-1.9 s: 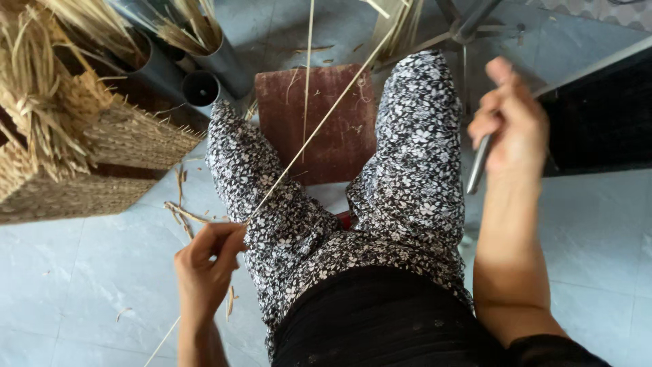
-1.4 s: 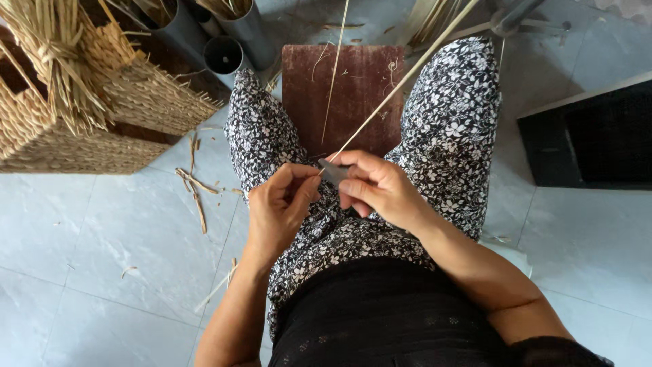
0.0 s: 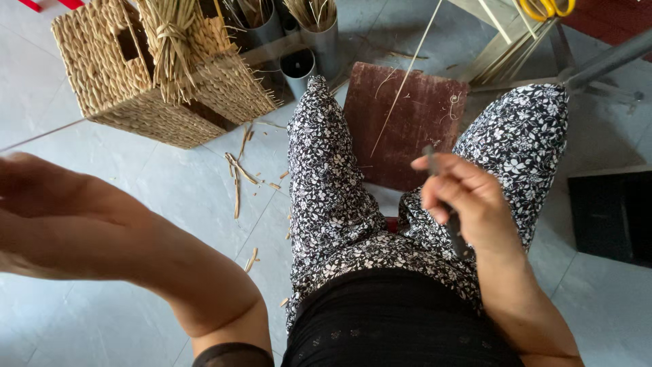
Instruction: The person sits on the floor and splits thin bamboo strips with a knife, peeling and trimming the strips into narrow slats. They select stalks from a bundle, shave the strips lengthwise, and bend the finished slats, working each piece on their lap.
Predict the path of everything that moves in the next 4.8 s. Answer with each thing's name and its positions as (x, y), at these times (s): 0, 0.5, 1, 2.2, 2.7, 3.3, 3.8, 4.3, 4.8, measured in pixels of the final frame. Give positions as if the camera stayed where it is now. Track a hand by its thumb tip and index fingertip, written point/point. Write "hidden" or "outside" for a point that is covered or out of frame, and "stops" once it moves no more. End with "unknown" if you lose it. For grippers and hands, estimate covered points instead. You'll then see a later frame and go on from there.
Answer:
knife with dark handle: (446, 204) (399, 199) (427, 193) (419, 202) (395, 197) (434, 184) (475, 177) (553, 171) (499, 174)
thin bamboo strip: (153, 94) (383, 161) (427, 145) (420, 157) (423, 160) (431, 156) (442, 155) (413, 165) (373, 159)
left hand: outside (333, 156)/(333, 157) (367, 174)/(359, 170) (359, 199)/(362, 201) (364, 200)/(367, 201) (352, 205)/(356, 205) (331, 209)/(334, 210) (292, 210)/(297, 209) (335, 191)/(344, 195)
right hand: (437, 181)/(419, 167) (389, 191)/(382, 152) (415, 172)/(405, 148) (411, 184)/(399, 166) (392, 196)/(378, 179) (421, 172)/(408, 165) (473, 151)/(461, 143) (585, 119)/(573, 112) (403, 184)/(390, 159)

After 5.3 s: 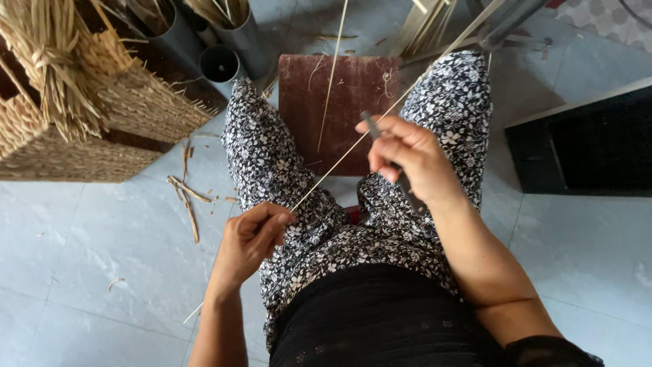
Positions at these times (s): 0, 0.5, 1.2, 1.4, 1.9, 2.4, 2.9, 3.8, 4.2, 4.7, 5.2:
knife with dark handle: (392, 161) (487, 133) (429, 21) outside (388, 5) (391, 10) outside outside outside outside outside
thin bamboo strip: (346, 155) (278, 166) (351, 71) (362, 30) (369, 31) (371, 45) (353, 11) outside outside hidden hidden
thin bamboo strip: (334, 61) (334, 61) (334, 61) (334, 61) (334, 61) outside outside outside outside hidden hidden
left hand: (284, 214)/(292, 220) (242, 219)/(252, 225) (346, 81)/(355, 80) (339, 77)/(341, 79) (362, 75)/(334, 55) (366, 70)/(376, 71) (351, 57)/(358, 49) (347, 34)/(349, 30) (312, 12)/outside (300, 16)/(299, 9) (303, 16)/(307, 10)
right hand: (377, 141)/(362, 131) (522, 62)/(520, 39) outside outside outside outside outside outside outside unknown

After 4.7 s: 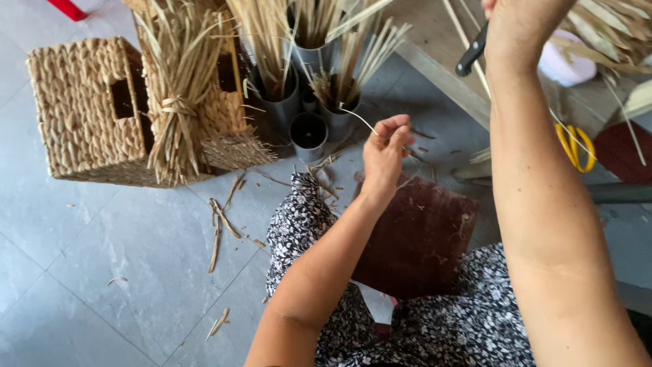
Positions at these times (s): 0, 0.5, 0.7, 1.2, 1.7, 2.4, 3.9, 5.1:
knife with dark handle: (466, 74) (388, 22) (362, 4) (356, 7) (351, 10) (353, 14) hidden hidden
wider bamboo strip: (513, 64) (513, 64) (513, 64) (513, 64) (513, 64) (513, 64) (513, 64) (496, 44)
left hand: (406, 126)/(406, 119) (408, 127)/(413, 122) (405, 129)/(409, 126) (383, 138)/(386, 127) (391, 135)/(394, 127) (394, 135)/(398, 128) (414, 140)/(416, 134) (416, 141)/(419, 136)

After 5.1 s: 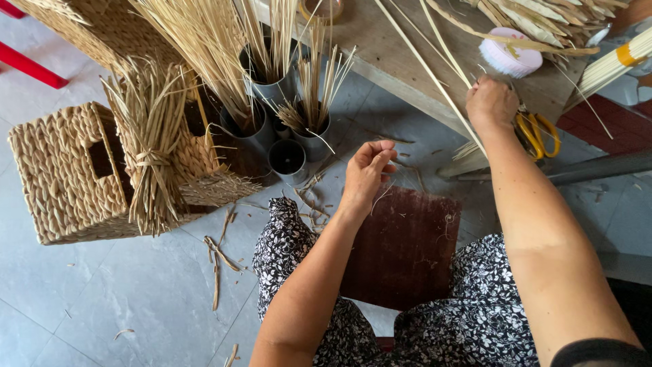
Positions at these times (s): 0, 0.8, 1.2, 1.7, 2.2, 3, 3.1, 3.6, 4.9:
knife with dark handle: hidden (502, 86) (432, 131) (446, 236) (458, 330) outside (431, 362) outside outside
wider bamboo strip: (446, 49) (481, 71) (359, 162) (195, 359) outside outside outside outside outside
left hand: (388, 151)/(391, 146) (412, 160)/(413, 148) (454, 204)/(449, 178) (381, 238)/(385, 231) (338, 282)/(349, 275) (365, 348)/(374, 335) (358, 352)/(366, 340) outside outside
right hand: (467, 83)/(473, 82) (464, 61)/(464, 60) (393, 142)/(391, 138) (352, 270)/(350, 260) (433, 304)/(421, 279) (431, 335)/(402, 319) (430, 339)/(395, 323) outside outside/(436, 360)

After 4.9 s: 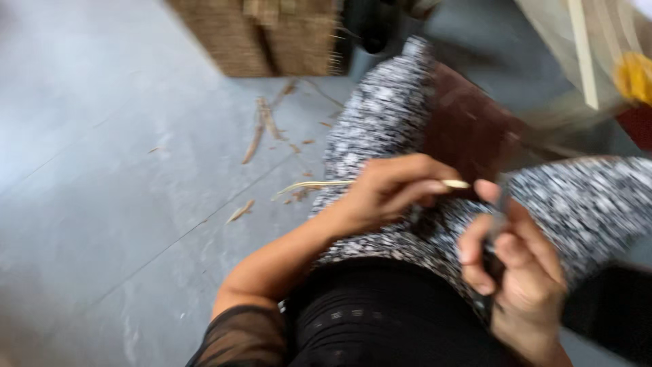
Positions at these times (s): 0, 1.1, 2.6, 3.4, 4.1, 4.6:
knife with dark handle: (495, 243) (465, 246) (458, 243) (461, 244) (457, 249) (457, 250)
wider bamboo strip: (357, 183) (368, 175) (363, 174) stops
left hand: (440, 188)/(452, 179) (433, 202)/(444, 196) (434, 216)/(439, 209) (435, 207)/(443, 195) (430, 210)/(439, 200) (431, 209)/(436, 204)
right hand: (512, 238)/(486, 193) (482, 237)/(452, 200) (479, 237)/(452, 219) (481, 238)/(448, 200) (476, 242)/(446, 210) (476, 242)/(446, 213)

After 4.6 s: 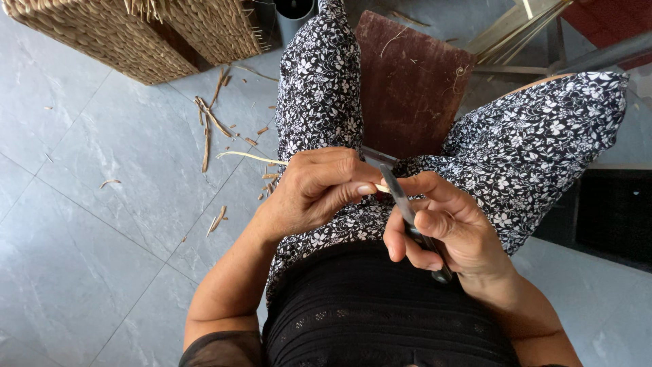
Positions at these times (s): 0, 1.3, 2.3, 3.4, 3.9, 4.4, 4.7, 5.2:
knife with dark handle: (412, 222) (411, 219) (402, 226) (362, 170) (421, 142) (506, 102) (450, 123) (393, 150)
wider bamboo strip: (297, 166) (291, 164) (299, 174) (203, 68) outside (440, 86) (387, 121) (335, 163)
left hand: (375, 189)/(380, 181) (376, 189)/(381, 177) (377, 204)/(382, 199) (339, 189)/(342, 187) (215, 73)/(206, 32) (250, 169)/(262, 165) (250, 162)/(257, 150) (396, 133)/(410, 113)
right hand: (428, 210)/(393, 187) (427, 210)/(398, 185) (419, 219)/(395, 206) (328, 166)/(306, 145) (316, 150)/(304, 139) (499, 78)/(475, 56) (427, 107)/(409, 105) (363, 159)/(362, 166)

